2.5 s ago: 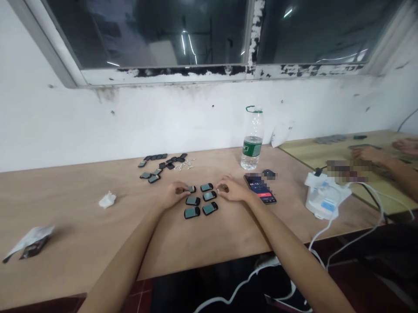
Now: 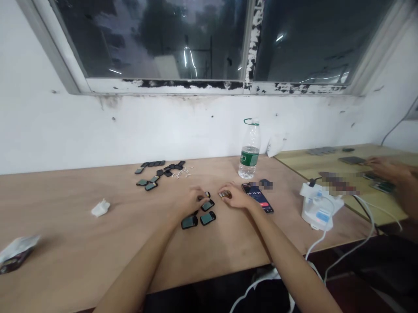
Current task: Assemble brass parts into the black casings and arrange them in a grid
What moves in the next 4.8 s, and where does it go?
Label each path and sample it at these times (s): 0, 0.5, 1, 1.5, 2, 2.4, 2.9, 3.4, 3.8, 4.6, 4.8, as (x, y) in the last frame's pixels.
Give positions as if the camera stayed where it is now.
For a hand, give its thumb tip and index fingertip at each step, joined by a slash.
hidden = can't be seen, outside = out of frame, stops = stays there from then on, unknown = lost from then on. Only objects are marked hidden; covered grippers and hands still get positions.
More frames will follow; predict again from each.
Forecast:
black casing with green screen: (192, 210) (192, 210) (192, 210) (192, 210) (191, 210) (196, 205) stops
left hand: (209, 198)/(207, 201) (209, 208)/(210, 209) (208, 208)/(211, 209) (202, 201)/(203, 204) (190, 213)/(192, 211) (195, 209)/(198, 207) (197, 208)/(199, 207) stops
right hand: (223, 198)/(218, 195) (211, 204)/(209, 202) (213, 203)/(212, 209) (228, 197)/(220, 193) (222, 197)/(218, 193) (202, 202)/(202, 196) (201, 203)/(200, 196) (203, 208)/(199, 198) (204, 201)/(201, 199) (204, 201)/(203, 199) (203, 208)/(203, 200)

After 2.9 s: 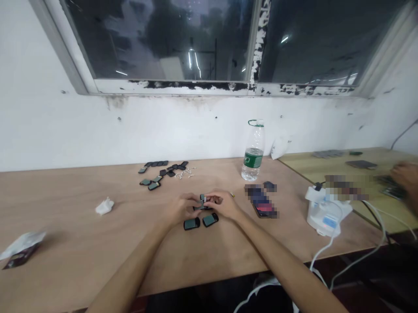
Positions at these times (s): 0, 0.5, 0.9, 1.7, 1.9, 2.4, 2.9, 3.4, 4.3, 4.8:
left hand: (199, 209)/(201, 208) (199, 208)/(201, 207) (201, 208)/(202, 208) (201, 208)/(202, 208) (201, 208)/(203, 207) (194, 213)/(194, 210) (193, 211)/(191, 208) (213, 227)/(211, 219) (211, 221)/(211, 222) (202, 218)/(200, 213)
right hand: (203, 204)/(202, 197) (206, 209)/(202, 198) (207, 201)/(204, 200) (206, 202)/(206, 199) (206, 209)/(205, 201) (232, 194)/(224, 192) (231, 197)/(224, 194) (218, 213)/(217, 205) (217, 217)/(215, 219) (232, 193)/(230, 195)

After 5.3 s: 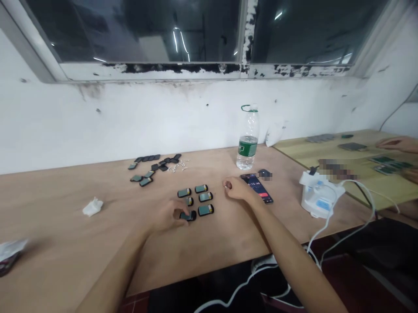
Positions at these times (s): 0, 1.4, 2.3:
clear water bottle with green label: (248, 141) (248, 141) (225, 155)
white bottle cap: (253, 107) (253, 107) (226, 115)
right hand: (230, 191)/(226, 189) (217, 179)/(212, 173) (218, 158)/(230, 144)

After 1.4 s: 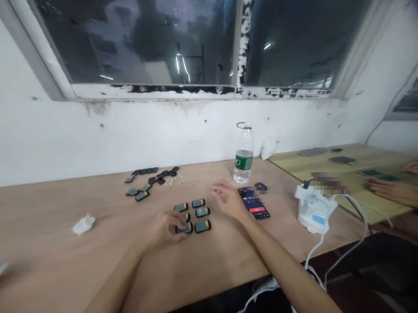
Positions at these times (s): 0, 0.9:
clear water bottle with green label: (244, 156) (223, 170)
white bottle cap: (248, 124) (223, 132)
left hand: (186, 233)/(183, 231) (218, 172)/(222, 171)
right hand: (215, 193)/(211, 188) (216, 173)/(227, 159)

